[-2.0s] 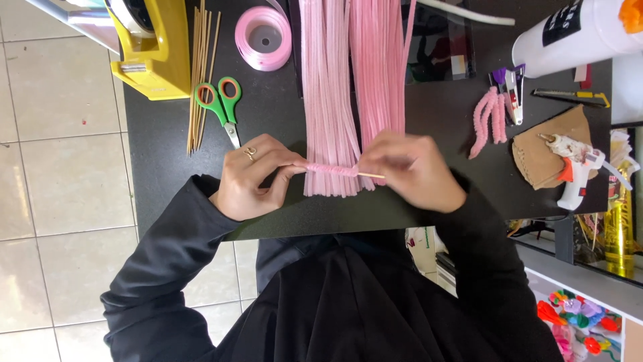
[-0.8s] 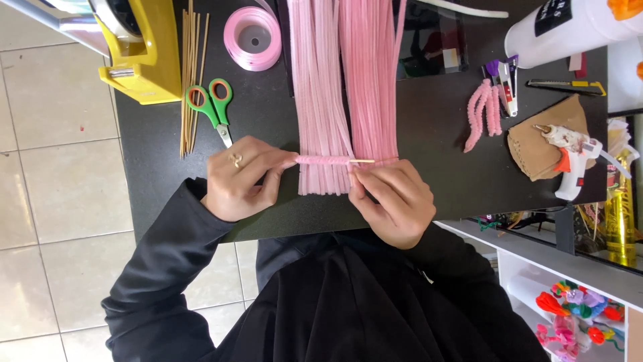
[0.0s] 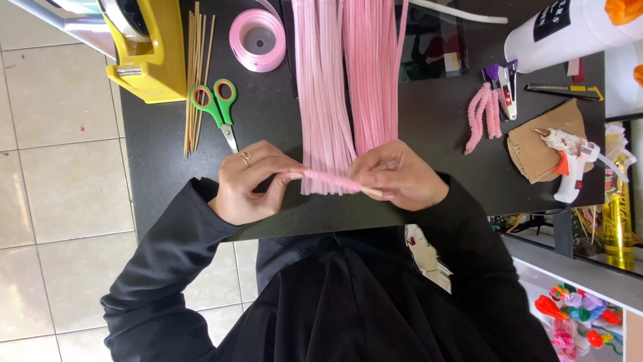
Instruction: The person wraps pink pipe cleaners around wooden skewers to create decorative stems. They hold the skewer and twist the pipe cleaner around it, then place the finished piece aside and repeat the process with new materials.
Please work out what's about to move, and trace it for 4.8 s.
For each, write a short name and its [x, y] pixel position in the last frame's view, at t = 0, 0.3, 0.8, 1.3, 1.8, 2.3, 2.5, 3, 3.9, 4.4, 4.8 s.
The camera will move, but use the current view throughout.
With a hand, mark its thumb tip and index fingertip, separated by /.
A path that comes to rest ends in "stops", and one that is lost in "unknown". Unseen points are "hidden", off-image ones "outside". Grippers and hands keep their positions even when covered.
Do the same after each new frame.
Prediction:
wooden skewer: [305, 174] [300, 159] [303, 172] [303, 165] [298, 169] [301, 166] [302, 167] [302, 165] [308, 181] stops
coiled pink pipe cleaner: [332, 180] [329, 162] [332, 174] [332, 166] [336, 170] [336, 165] [335, 166] [335, 164] [339, 183] [352, 172] [353, 177]
left hand: [298, 164]/[307, 172] [298, 153]/[302, 157] [305, 164]/[306, 170] [291, 159]/[305, 167] [299, 171]/[307, 170] [301, 163]/[305, 167] [301, 163]/[306, 169] [302, 163]/[304, 167] [322, 177]/[324, 184] [322, 177]/[325, 173] [326, 183]/[330, 181]
right hand: [361, 181]/[361, 182] [357, 169]/[355, 163] [360, 179]/[357, 180] [359, 167]/[358, 165] [362, 176]/[362, 169] [372, 161]/[360, 165] [367, 164]/[358, 167] [364, 164]/[361, 166] [354, 181]/[351, 186] [381, 165]/[375, 171] [377, 171]/[373, 174]

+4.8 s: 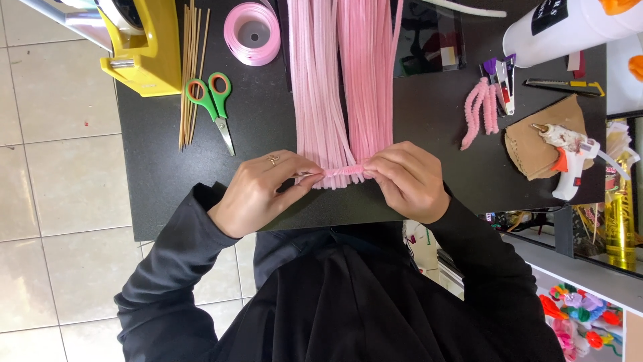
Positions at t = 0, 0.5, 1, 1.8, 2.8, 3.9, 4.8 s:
wooden skewer: [303, 174] [306, 180] [303, 178] [295, 175] [248, 155] [245, 150] [238, 140]
coiled pink pipe cleaner: [344, 170] [346, 179] [344, 176] [371, 179] [498, 119] [495, 107] [491, 110]
left hand: [316, 175]/[320, 173] [324, 180]/[328, 179] [326, 178]/[330, 178] [313, 175]/[317, 179] [243, 158]/[242, 158] [240, 155]/[237, 154] [231, 148]/[233, 142]
right hand: [367, 163]/[364, 167] [361, 173]/[357, 176] [358, 169]/[348, 172] [359, 175]/[357, 177] [491, 118]/[494, 122] [479, 125]/[490, 122] [393, 129]/[393, 113]

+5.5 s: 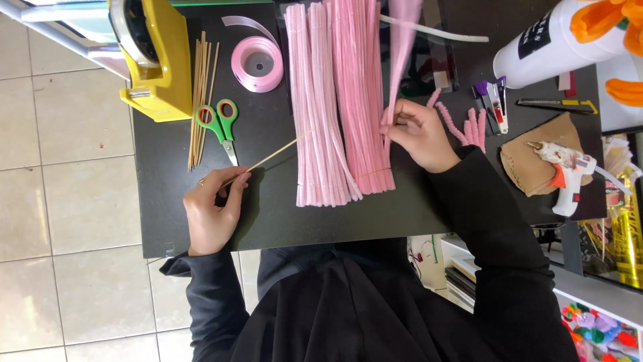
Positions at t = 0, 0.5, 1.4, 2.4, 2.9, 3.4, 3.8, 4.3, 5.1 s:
wooden skewer: [251, 168] [274, 174] [327, 174] [344, 208] [350, 197] [261, 71] [288, 85] [332, 141] [333, 141]
pink pipe cleaner: [397, 70] [413, 63] [334, 65] [367, 74] [416, 32] [365, 90] [349, 96] [414, 93] [398, 103]
pink pipe cleaner: [394, 68] [408, 67] [323, 65] [324, 83] stops
left hand: [246, 175]/[248, 169] [261, 181]/[265, 177] [313, 168]/[316, 170] [341, 204]/[341, 202] [321, 182]/[338, 176] [236, 119]/[247, 100] [254, 117]/[263, 107] [267, 154]/[302, 142] [297, 156]/[308, 150]
right hand: [381, 129]/[380, 121] [403, 104]/[397, 99] [348, 110]/[344, 106] [366, 93]/[368, 86] [419, 60]/[416, 50] [376, 88]/[366, 78] [328, 115]/[321, 120] [344, 133]/[336, 125] [324, 145]/[324, 144]

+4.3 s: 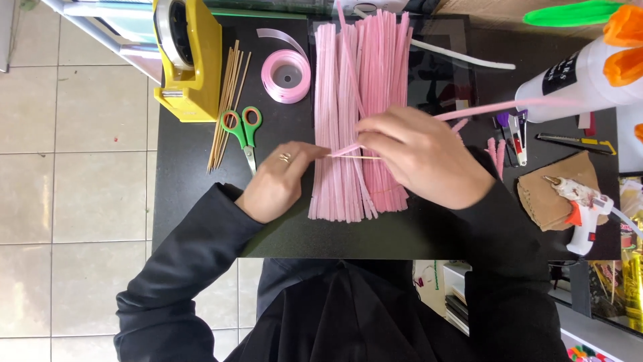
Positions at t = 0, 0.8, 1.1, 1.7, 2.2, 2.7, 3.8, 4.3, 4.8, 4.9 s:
wooden skewer: [354, 157] [355, 156] [359, 156] [365, 162] [365, 162] [362, 165] [363, 174] [362, 175] [372, 161] [370, 160]
pink pipe cleaner: [442, 118] [424, 125] [422, 132] [423, 131] [421, 130] [421, 130] [410, 153] [409, 170] [419, 136] [420, 131]
left hand: [288, 164]/[324, 154] [318, 168]/[330, 163] [319, 170]/[325, 166] [327, 174]/[327, 176] [319, 174]/[325, 171] [319, 180]/[313, 143] [326, 192]/[315, 202] [326, 194]/[326, 204] [322, 171]/[323, 167] [322, 174]/[323, 166]
right hand: [369, 150]/[362, 141] [345, 159]/[345, 159] [341, 160]/[340, 161] [341, 162]/[344, 170] [333, 159]/[336, 166] [333, 163]/[336, 170] [340, 172]/[344, 181] [338, 176]/[338, 189] [345, 160]/[342, 170] [344, 159]/[342, 170]

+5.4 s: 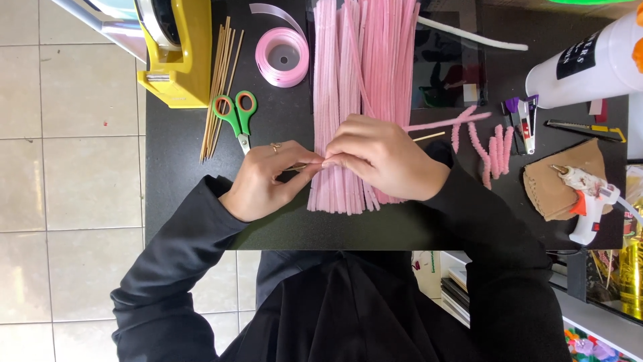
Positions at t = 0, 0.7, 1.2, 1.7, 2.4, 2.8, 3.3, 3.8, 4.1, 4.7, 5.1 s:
wooden skewer: [366, 153] [366, 143] [358, 191] [352, 167] [351, 172] [355, 162] [364, 190] [326, 121] [350, 162] [344, 156] [356, 163]
pink pipe cleaner: [412, 129] [390, 159] [379, 140] [369, 197] [366, 186] [348, 184] [369, 139] [310, 181] [363, 166] [338, 186] [339, 151]
left hand: [317, 163]/[322, 161] [309, 160]/[312, 162] [305, 167]/[322, 170] [300, 157]/[312, 161] [286, 161]/[305, 162] [280, 147]/[298, 151] [300, 161]/[307, 170] [277, 137]/[281, 144] [290, 146]/[301, 151] [286, 146]/[294, 151] [294, 152]/[296, 160]
right hand: [329, 158]/[331, 161] [371, 163]/[356, 167] [383, 134]/[369, 138] [360, 208]/[358, 207] [383, 188]/[363, 189] [358, 192]/[346, 195] [414, 93]/[408, 101] [326, 215]/[321, 212] [391, 189]/[378, 187] [355, 215]/[349, 214] [364, 140]/[361, 148]

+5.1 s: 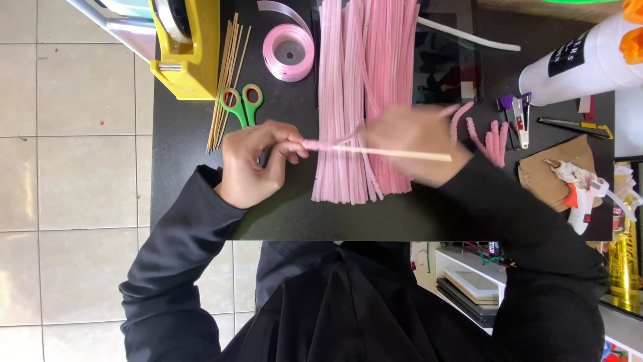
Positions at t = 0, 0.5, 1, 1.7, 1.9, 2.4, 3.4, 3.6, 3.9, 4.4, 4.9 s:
wooden skewer: [364, 150] [366, 176] [355, 150] [350, 147] [362, 172] [356, 159] [344, 145] [355, 167] [353, 159] [353, 147] [358, 148]
pink pipe cleaner: [347, 140] [362, 148] [353, 161] [351, 154] [361, 159] [359, 161] [344, 147] [360, 168] [343, 156] [342, 145] [350, 147]
left hand: [304, 138]/[306, 146] [306, 148]/[310, 154] [297, 130]/[304, 140] [299, 132]/[302, 136] [307, 146]/[311, 154] [304, 140]/[306, 145] [298, 131]/[300, 134] [309, 144]/[314, 149] [302, 138]/[307, 145] stops
right hand: [370, 130]/[366, 138] [409, 97]/[394, 100] [392, 207]/[371, 181] [390, 191]/[388, 191] [411, 99]/[401, 93] [432, 159]/[385, 161] [359, 214]/[351, 207] [401, 167]/[392, 159] [365, 180]/[365, 189] [392, 138]/[381, 139] [419, 105]/[410, 108]

